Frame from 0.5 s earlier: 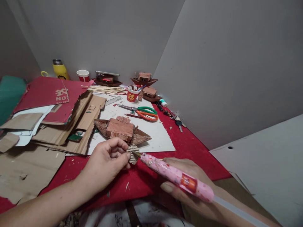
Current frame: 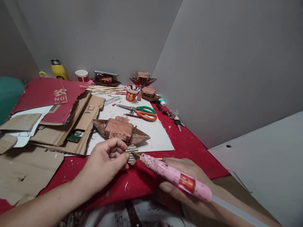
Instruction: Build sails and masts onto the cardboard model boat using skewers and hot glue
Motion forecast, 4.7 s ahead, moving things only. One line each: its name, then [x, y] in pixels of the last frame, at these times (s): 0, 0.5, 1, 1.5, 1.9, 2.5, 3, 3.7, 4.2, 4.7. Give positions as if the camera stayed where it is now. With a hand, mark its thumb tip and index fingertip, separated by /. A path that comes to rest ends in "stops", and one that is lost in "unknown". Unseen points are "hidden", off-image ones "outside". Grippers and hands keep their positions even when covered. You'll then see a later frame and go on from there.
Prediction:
pink hot glue gun: [174, 177] [189, 137] [165, 124] [162, 126] stops
leaf-shaped cardboard piece: [132, 154] [132, 155] [132, 155] [133, 156] [134, 156] [133, 158] [133, 160] [132, 160] [131, 163] [131, 162]
short wooden stick: hidden [159, 158] [159, 158] [159, 158] [160, 164] [174, 158] [141, 144] [140, 141] stops
left hand: [131, 154]/[128, 155] [133, 153]/[128, 154] [133, 154]/[127, 155] [134, 155]/[129, 155] [134, 155]/[129, 156] [134, 156]/[130, 156] [135, 157]/[135, 159] [137, 158]/[131, 157] stops
right hand: [158, 182]/[167, 184] [174, 141]/[163, 130] [161, 116]/[157, 123] [171, 128]/[170, 128] [163, 164]/[164, 169] [166, 152]/[172, 156] [141, 134]/[148, 140] [137, 134]/[144, 139] [136, 137]/[144, 141] [135, 137]/[143, 141]

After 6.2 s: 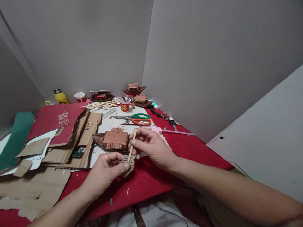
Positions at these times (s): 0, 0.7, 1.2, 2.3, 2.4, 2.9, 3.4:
leaf-shaped cardboard piece: [127, 167] [123, 167] [127, 170] [136, 168] [137, 171] [143, 162] [115, 123]
short wooden stick: [132, 146] [128, 145] [133, 145] [135, 141] [136, 144] [139, 134] [107, 102]
left hand: [134, 164]/[129, 168] [125, 163]/[124, 169] [119, 155]/[129, 158] [117, 147]/[114, 165] [123, 149]/[118, 160] [142, 144]/[133, 131] [114, 109]/[107, 110]
right hand: [128, 141]/[132, 140] [130, 145]/[125, 139] [129, 140]/[134, 147] [130, 140]/[138, 145] [130, 142]/[139, 146] [133, 132]/[144, 138] [146, 96]/[152, 102]

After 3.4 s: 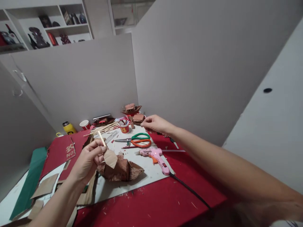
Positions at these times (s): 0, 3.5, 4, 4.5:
pink hot glue gun: [155, 156] [139, 143] [147, 136] [132, 136]
leaf-shaped cardboard piece: [111, 159] hidden [95, 155] [98, 155]
short wooden stick: [103, 141] hidden [89, 138] [92, 141]
right hand: [138, 125]/[145, 129] [156, 160]/[150, 153] [154, 142]/[160, 146] [126, 127]/[126, 122]

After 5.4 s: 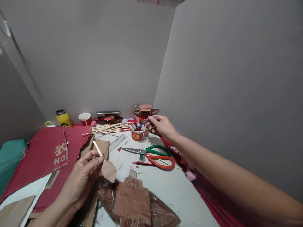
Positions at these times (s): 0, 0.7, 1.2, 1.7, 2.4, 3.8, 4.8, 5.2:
leaf-shaped cardboard piece: [109, 171] [115, 171] [120, 183] [120, 183] [121, 183] [120, 181] [119, 188] [118, 185]
short wooden stick: [98, 150] [100, 155] [104, 159] stops
blue paintbrush: [147, 122] [153, 128] [137, 157] [142, 165] [141, 164] [148, 164] [140, 157] [145, 167]
left hand: [106, 157]/[101, 156] [106, 157]/[102, 160] [110, 161]/[107, 168] [110, 162]/[107, 167] [113, 161]/[109, 168] [111, 160]/[108, 166] stops
right hand: [146, 117]/[144, 120] [156, 119]/[158, 126] [145, 137]/[145, 147] [148, 143]/[149, 153] [148, 144]/[149, 154] [156, 147]/[155, 155] [151, 144]/[149, 150] [152, 149]/[150, 156]

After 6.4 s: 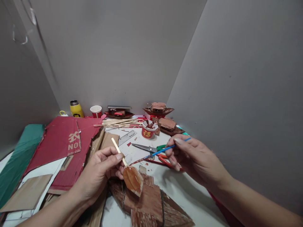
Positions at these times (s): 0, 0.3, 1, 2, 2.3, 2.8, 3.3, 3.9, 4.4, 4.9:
leaf-shaped cardboard piece: [133, 180] [131, 177] [134, 179] [133, 178] [133, 178] [131, 176] [133, 177] [137, 192] [141, 196] outside
short wooden stick: [119, 152] [118, 150] [120, 151] [119, 150] [119, 151] [118, 149] [118, 150] [121, 154] [123, 158] [130, 191]
blue paintbrush: [159, 152] [165, 158] [166, 166] [174, 164] [172, 161] [190, 124] [160, 123] [165, 123] [161, 124] [181, 121]
left hand: [126, 154]/[121, 160] [124, 153]/[120, 159] [126, 154]/[123, 161] [125, 153]/[121, 160] [125, 153]/[121, 159] [123, 152]/[119, 158] [124, 152]/[120, 158] [128, 158]/[124, 165] [132, 161]/[125, 165] [144, 197]/[129, 192]
right hand: [174, 140]/[169, 146] [177, 143]/[174, 151] [177, 148]/[173, 158] [186, 147]/[181, 157] [189, 146]/[183, 153] [194, 117]/[190, 123] [159, 121]/[159, 124] [166, 126]/[160, 125] [157, 121]/[155, 126] [187, 112]/[182, 119]

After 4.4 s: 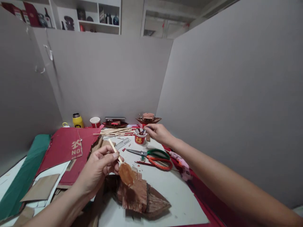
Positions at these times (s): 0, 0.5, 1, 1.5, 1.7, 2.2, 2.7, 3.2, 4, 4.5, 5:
leaf-shaped cardboard piece: [126, 174] [135, 196] [143, 219] outside outside outside outside outside outside outside outside
short wooden stick: [116, 151] [119, 169] [128, 183] [127, 194] [128, 197] [135, 209] [134, 209] [130, 204] [127, 213] [128, 213] outside
blue paintbrush: [147, 131] [160, 127] [170, 173] [161, 186] [160, 184] [158, 175] [163, 186] [173, 192] [175, 178] [175, 177] [180, 203]
left hand: [120, 152]/[117, 157] [126, 170]/[119, 171] [131, 178]/[126, 167] [122, 175]/[125, 176] [123, 178]/[126, 179] [128, 185]/[133, 187] [127, 187]/[132, 187] [123, 184]/[127, 183] [125, 187]/[121, 201] [127, 187]/[129, 193] [137, 198]/[138, 206]
right hand: [144, 128]/[143, 132] [162, 121]/[161, 126] [185, 159]/[178, 163] [176, 168]/[172, 173] [175, 167]/[172, 173] [173, 163]/[169, 167] [177, 171]/[172, 175] [189, 178]/[185, 181] [184, 167]/[182, 171] [183, 168]/[182, 172] [196, 189]/[188, 192]

